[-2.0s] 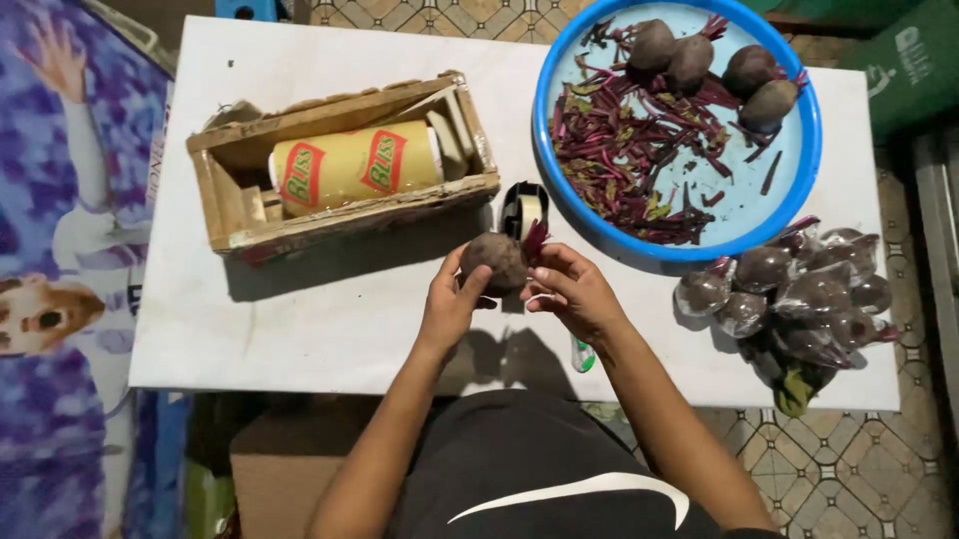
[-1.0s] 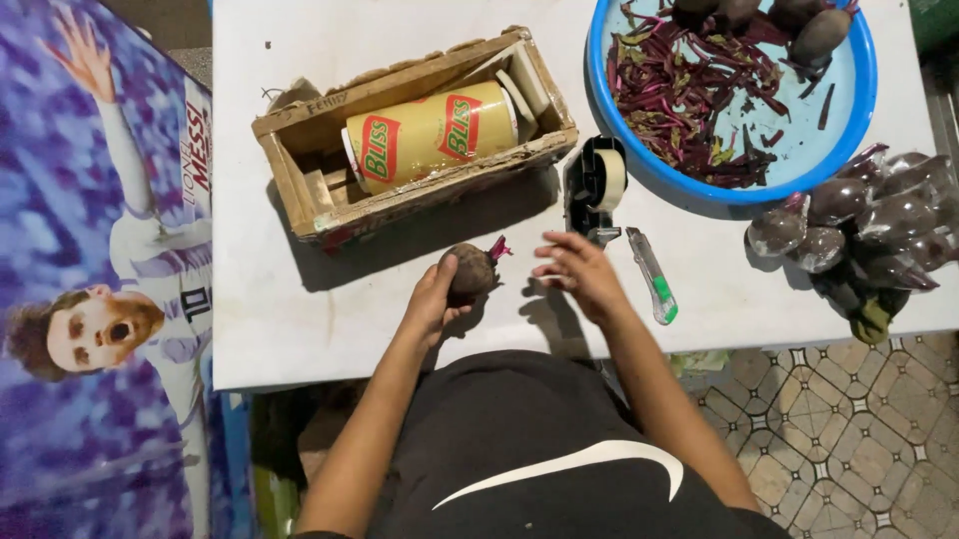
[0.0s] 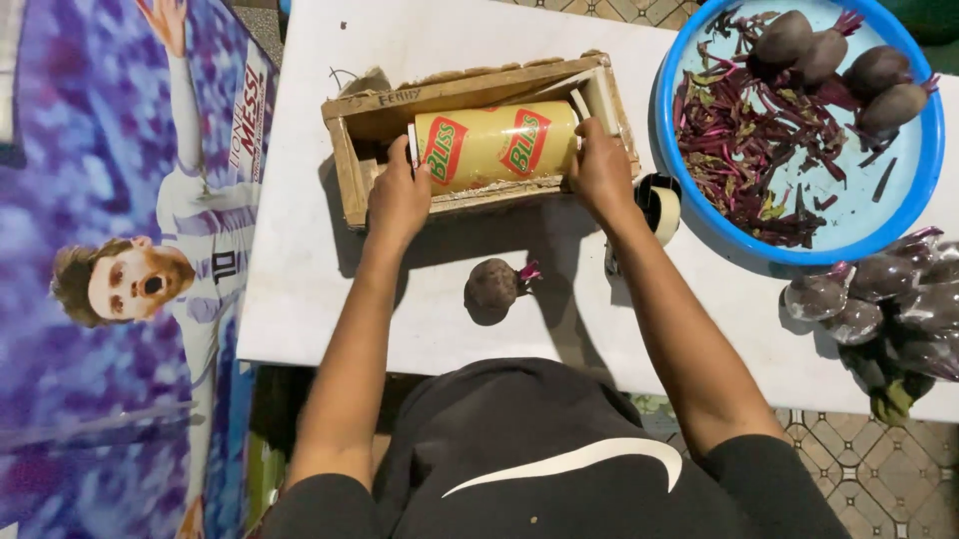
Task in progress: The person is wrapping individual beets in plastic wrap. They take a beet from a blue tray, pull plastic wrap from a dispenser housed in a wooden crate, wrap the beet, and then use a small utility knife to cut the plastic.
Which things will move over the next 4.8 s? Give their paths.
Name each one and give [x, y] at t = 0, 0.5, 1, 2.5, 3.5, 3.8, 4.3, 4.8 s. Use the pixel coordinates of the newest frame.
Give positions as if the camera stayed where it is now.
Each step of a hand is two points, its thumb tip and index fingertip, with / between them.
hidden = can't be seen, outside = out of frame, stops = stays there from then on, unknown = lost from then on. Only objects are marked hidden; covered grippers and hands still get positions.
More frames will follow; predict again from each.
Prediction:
left hand: [426, 170]/[406, 140] [416, 150]/[404, 134] [451, 191]/[453, 141] [442, 159]/[440, 151] [541, 186]/[550, 157] [555, 173]/[557, 167] [559, 147]/[567, 139] [552, 144]/[560, 140]
right hand: [574, 147]/[577, 132] [578, 154]/[567, 119] [580, 162]/[568, 119] [560, 149]/[559, 143] [556, 166]/[550, 169] [561, 163]/[558, 165] [554, 214]/[551, 206] [503, 308]/[491, 246]

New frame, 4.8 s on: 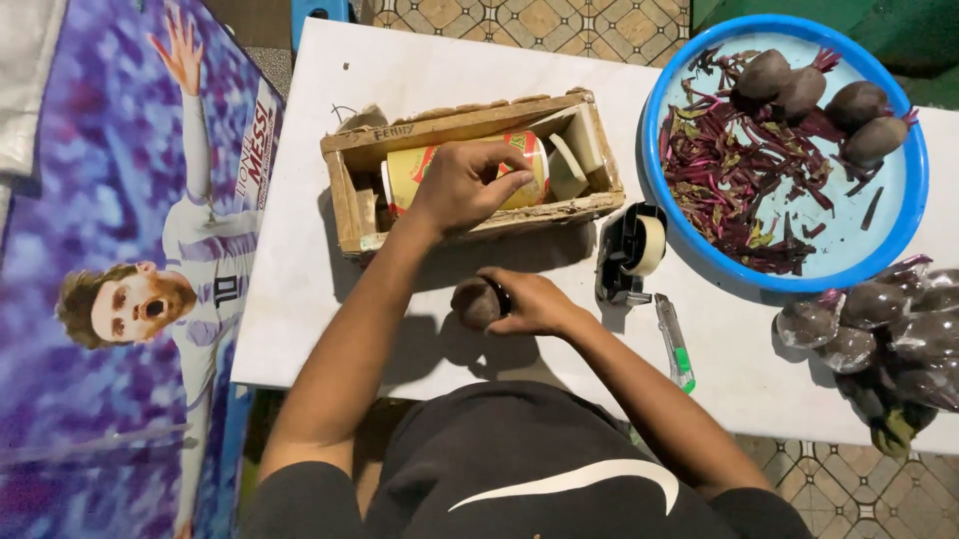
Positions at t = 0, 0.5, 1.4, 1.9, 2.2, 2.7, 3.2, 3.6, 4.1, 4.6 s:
beet with short purple stems: [478, 301] [476, 210] [475, 198] [473, 209] [475, 211] [474, 211] [469, 216] [477, 214] [477, 221] [474, 227]
left hand: [527, 175]/[534, 170] [533, 141]/[542, 134] [536, 243]/[540, 237] [530, 273]/[533, 272] [531, 277]/[530, 278] [526, 283]/[527, 282] [527, 301]/[529, 297] [522, 297]/[525, 292] [498, 318]/[508, 299] [471, 286]/[465, 273]
right hand: [490, 332]/[479, 271] [481, 244]/[495, 191] [502, 211]/[531, 195] [510, 227]/[516, 230] [490, 220]/[490, 230] [485, 218]/[499, 232] [568, 203]/[495, 232] [506, 200]/[487, 219] [499, 203]/[485, 220] [487, 217]/[485, 221]

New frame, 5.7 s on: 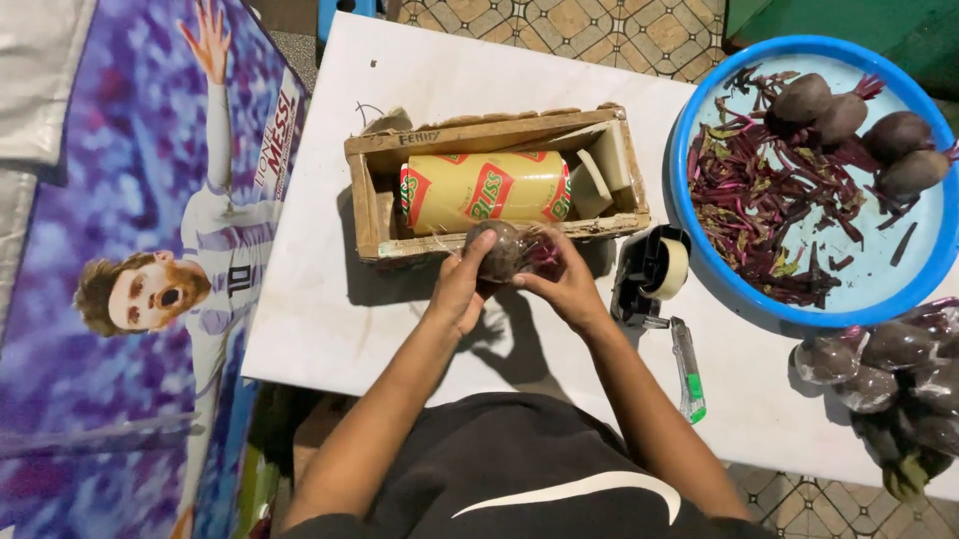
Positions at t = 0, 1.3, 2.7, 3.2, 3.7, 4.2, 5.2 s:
beet with short purple stems: [499, 252] [491, 254] [493, 261] [494, 273] [494, 269] [497, 274] [490, 279]
green and clear utility knife: [688, 370] [688, 370] [688, 370] [688, 370] [688, 370] [688, 370] [709, 363]
left hand: [496, 227]/[497, 236] [516, 280]/[479, 220] [510, 287]/[476, 230] [514, 307]/[481, 245] [496, 291]/[480, 270] [505, 272]/[489, 263] [488, 267]/[483, 265]
right hand: [517, 279]/[538, 223] [522, 233]/[512, 246] [512, 287]/[510, 284] [517, 254]/[491, 266] [498, 278]/[508, 277] [501, 309]/[516, 276] [681, 386]/[694, 380]

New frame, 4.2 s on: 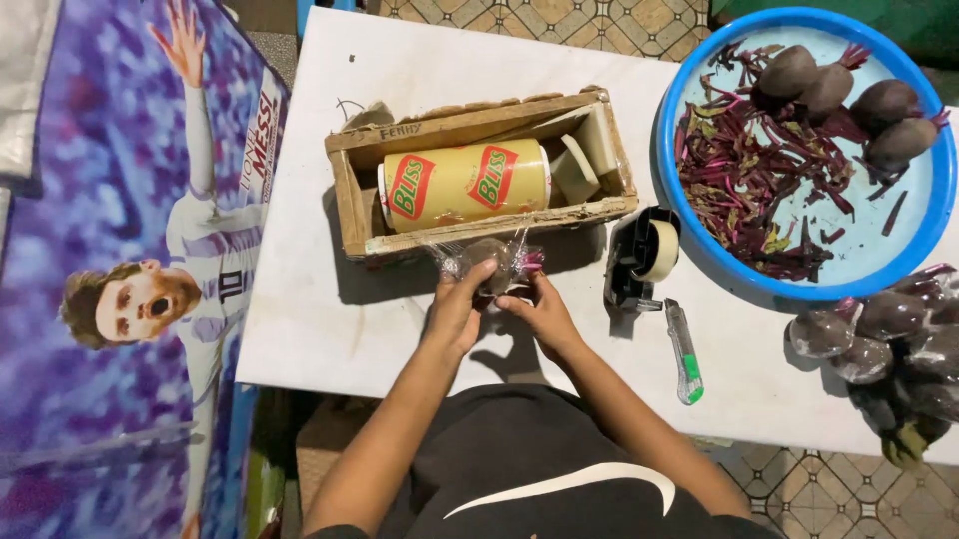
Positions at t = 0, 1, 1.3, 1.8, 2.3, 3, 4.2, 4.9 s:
beet with short purple stems: [489, 265] [482, 271] [491, 276] [483, 281] [484, 274] [483, 306] [573, 315] [565, 317]
green and clear utility knife: [683, 350] [699, 342] [757, 301] [499, 254] [494, 221] [663, 224] [689, 362] [701, 372]
left hand: [496, 263]/[480, 254] [479, 258]/[474, 257] [489, 268]/[484, 262] [494, 271]/[484, 271] [489, 270]/[476, 271] [490, 303]/[485, 294] [587, 327]/[566, 298] [541, 296]/[555, 296]
right hand: [495, 300]/[508, 266] [680, 368]/[693, 361] [733, 329]/[749, 312] [522, 261]/[530, 248] [527, 223]/[514, 212] [679, 234]/[685, 231] [701, 373]/[697, 367] [545, 345]/[577, 278]

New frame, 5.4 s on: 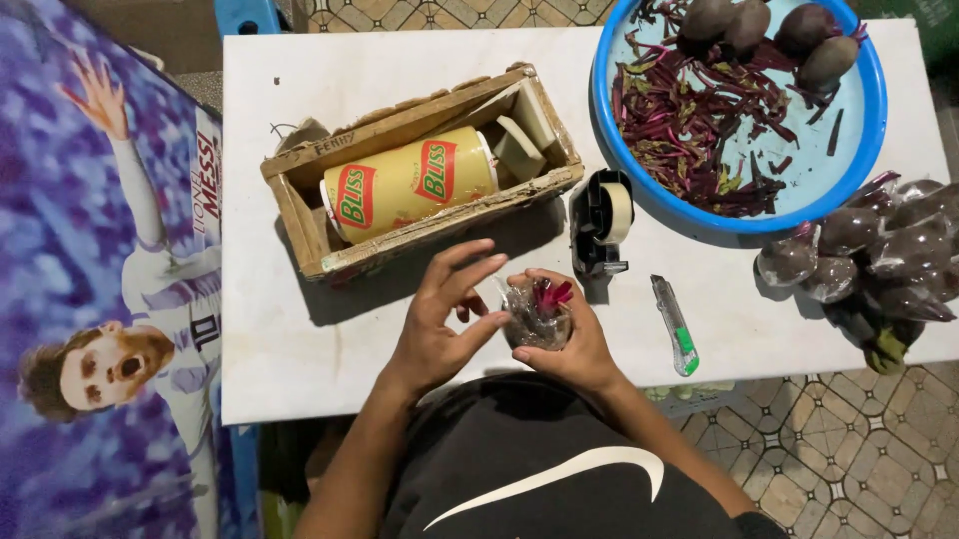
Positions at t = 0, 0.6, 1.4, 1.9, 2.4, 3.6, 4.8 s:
beet with short purple stems: [536, 316] [524, 333] [518, 342] [525, 337] [518, 341] [518, 354] [515, 368]
left hand: [511, 313]/[502, 255] [497, 306]/[500, 301] [515, 288]/[518, 284] [512, 300]/[513, 301] [503, 316]/[498, 315] [482, 310]/[500, 316] [487, 327]/[490, 332]
right hand: [508, 357]/[529, 272] [498, 367]/[518, 300] [500, 370]/[514, 306] [502, 366]/[519, 304] [497, 369]/[515, 313] [498, 388]/[510, 325] [503, 399]/[496, 343]

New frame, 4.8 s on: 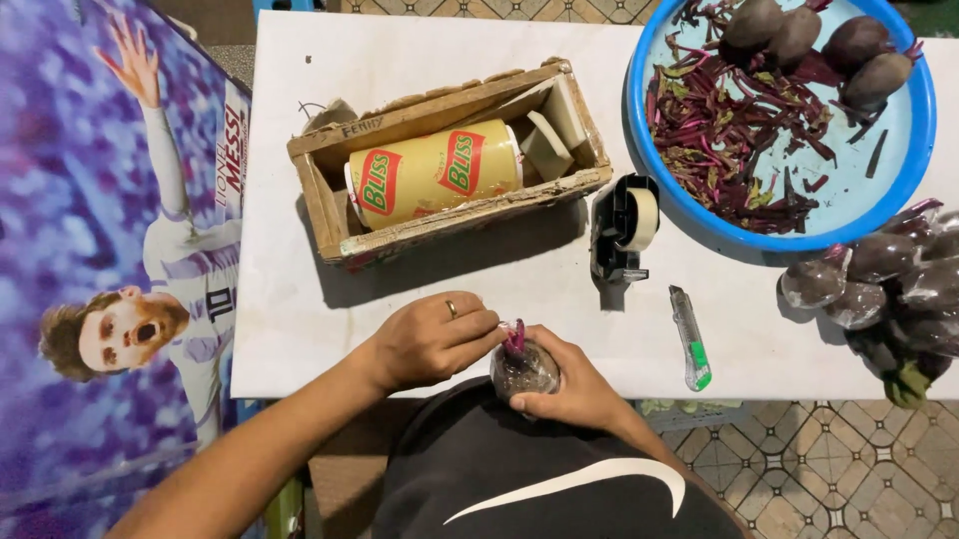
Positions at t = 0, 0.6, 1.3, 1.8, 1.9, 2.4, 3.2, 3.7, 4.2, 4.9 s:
beet with short purple stems: [524, 371] [523, 378] [533, 379] [527, 322] [530, 328] [527, 370] [515, 343] [526, 352] [526, 344] [519, 302]
left hand: [500, 328]/[502, 334] [483, 318]/[490, 329] [526, 329]/[540, 323] [494, 293]/[504, 294] [497, 288]/[516, 284] [525, 310]/[538, 311] [520, 306]/[524, 298] [521, 293]/[525, 299] [515, 301]/[520, 297] [498, 282]/[498, 278]
right hand: [509, 401]/[506, 343] [510, 407]/[503, 347] [579, 356]/[513, 328] [496, 341]/[534, 287] [497, 357]/[537, 293] [580, 388]/[492, 331] [535, 371]/[521, 310] [569, 369]/[510, 302] [559, 352]/[510, 299] [493, 327]/[524, 259]

